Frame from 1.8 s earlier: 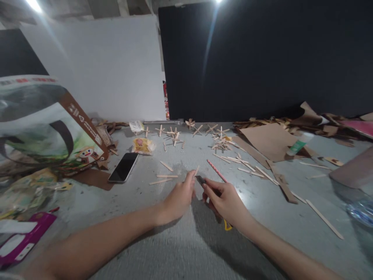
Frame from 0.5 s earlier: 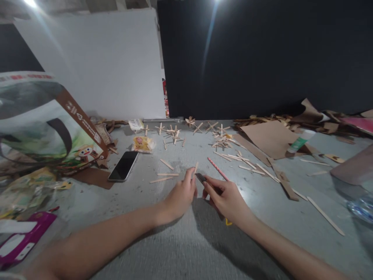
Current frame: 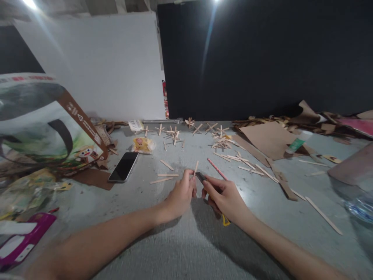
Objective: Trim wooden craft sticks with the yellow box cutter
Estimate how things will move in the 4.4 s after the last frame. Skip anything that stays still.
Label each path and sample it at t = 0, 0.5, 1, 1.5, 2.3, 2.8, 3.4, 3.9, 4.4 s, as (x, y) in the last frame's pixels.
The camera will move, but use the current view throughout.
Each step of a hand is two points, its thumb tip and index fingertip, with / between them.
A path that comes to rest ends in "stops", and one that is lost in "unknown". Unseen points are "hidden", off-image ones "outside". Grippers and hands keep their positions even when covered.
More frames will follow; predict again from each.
left hand: (195, 176)/(197, 179) (195, 175)/(193, 186) (195, 175)/(193, 188) (195, 175)/(192, 188) (194, 171)/(191, 185) (194, 177)/(193, 186) stops
right hand: (200, 180)/(204, 195) (200, 182)/(202, 195) (197, 183)/(199, 197) (198, 181)/(203, 197) (198, 180)/(201, 194) (197, 182)/(206, 196) (199, 180)/(203, 192) (199, 179)/(200, 189) (199, 179)/(199, 189)

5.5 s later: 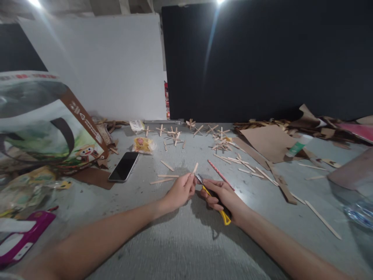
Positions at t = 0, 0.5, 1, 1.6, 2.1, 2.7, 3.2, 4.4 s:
yellow box cutter: (213, 198) (214, 200) (208, 205) (207, 177) stops
wooden craft stick: (194, 172) (195, 171) (187, 168) (189, 169) (191, 168) stops
left hand: (196, 174)/(195, 186) (196, 173)/(194, 186) (190, 167)/(190, 178) (193, 171)/(194, 179) (195, 172)/(191, 177) (195, 172)/(190, 179) (197, 173)/(190, 179) (194, 170)/(191, 177)
right hand: (200, 181)/(199, 187) (201, 181)/(199, 187) (197, 187)/(193, 200) (205, 179)/(195, 169) (202, 180)/(198, 179) stops

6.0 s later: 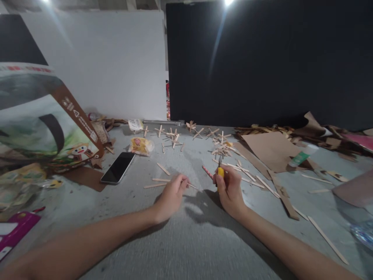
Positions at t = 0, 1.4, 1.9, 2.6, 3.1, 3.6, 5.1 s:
yellow box cutter: (221, 171) (228, 187) (219, 175) (213, 179) stops
wooden craft stick: (191, 185) (195, 197) (196, 198) (195, 202) stops
left hand: (188, 179)/(188, 186) (191, 189)/(186, 189) (192, 187)/(187, 194) (192, 190)/(191, 192) stops
right hand: (220, 178)/(214, 170) (211, 180)/(211, 177) (208, 179)/(215, 170) (204, 178)/(211, 179) (203, 179)/(209, 180) stops

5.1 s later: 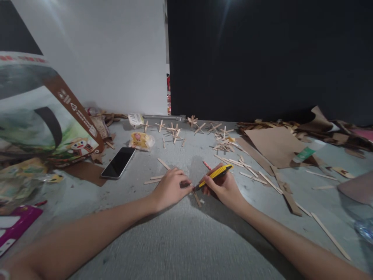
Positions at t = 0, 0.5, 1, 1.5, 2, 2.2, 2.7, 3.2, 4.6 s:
yellow box cutter: (214, 175) (212, 176) (214, 179) (217, 181) (216, 180) (217, 179) (211, 179) (202, 188) (206, 171)
left hand: (193, 186)/(190, 189) (192, 186)/(190, 189) (192, 183)/(190, 191) (187, 181)/(193, 184) (188, 186)/(196, 188) (193, 188)/(199, 190) (198, 189)/(194, 194) (199, 190)/(195, 194) (178, 168)/(182, 169)
right hand: (203, 175)/(210, 178) (199, 176)/(208, 179) (201, 179)/(210, 179) (202, 180)/(210, 181) (200, 182)/(206, 184) (200, 182)/(204, 188) (211, 172)/(215, 170) (207, 189)/(206, 194) (202, 174)/(197, 173)

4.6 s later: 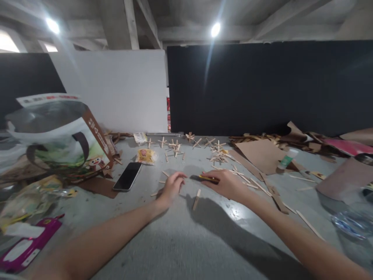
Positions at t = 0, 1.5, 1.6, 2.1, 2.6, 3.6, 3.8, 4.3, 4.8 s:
yellow box cutter: (207, 179) (209, 194) (209, 194) stops
wooden craft stick: (196, 200) (191, 176) (192, 176) (191, 177) (191, 177) (192, 176) stops
left hand: (183, 179)/(186, 180) (194, 184)/(191, 183) (194, 184)/(192, 183) (194, 185)/(191, 183) (191, 187)/(192, 185) (193, 177)/(192, 190) stops
right hand: (204, 182)/(200, 181) (201, 189)/(206, 201) (201, 189)/(205, 201) (201, 189)/(205, 202) (199, 190)/(204, 203) (198, 189)/(205, 204) stops

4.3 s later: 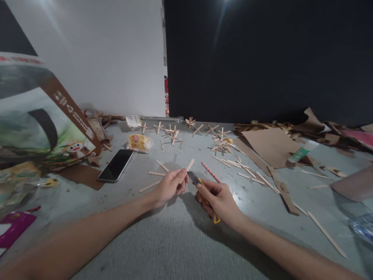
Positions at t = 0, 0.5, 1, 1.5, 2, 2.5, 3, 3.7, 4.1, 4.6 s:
left hand: (188, 168)/(187, 182) (189, 170)/(188, 182) (187, 173)/(183, 184) (186, 176)/(183, 186) (187, 176)/(184, 185) (185, 180)/(187, 184) (186, 174)/(186, 185) (189, 170)/(185, 186) stops

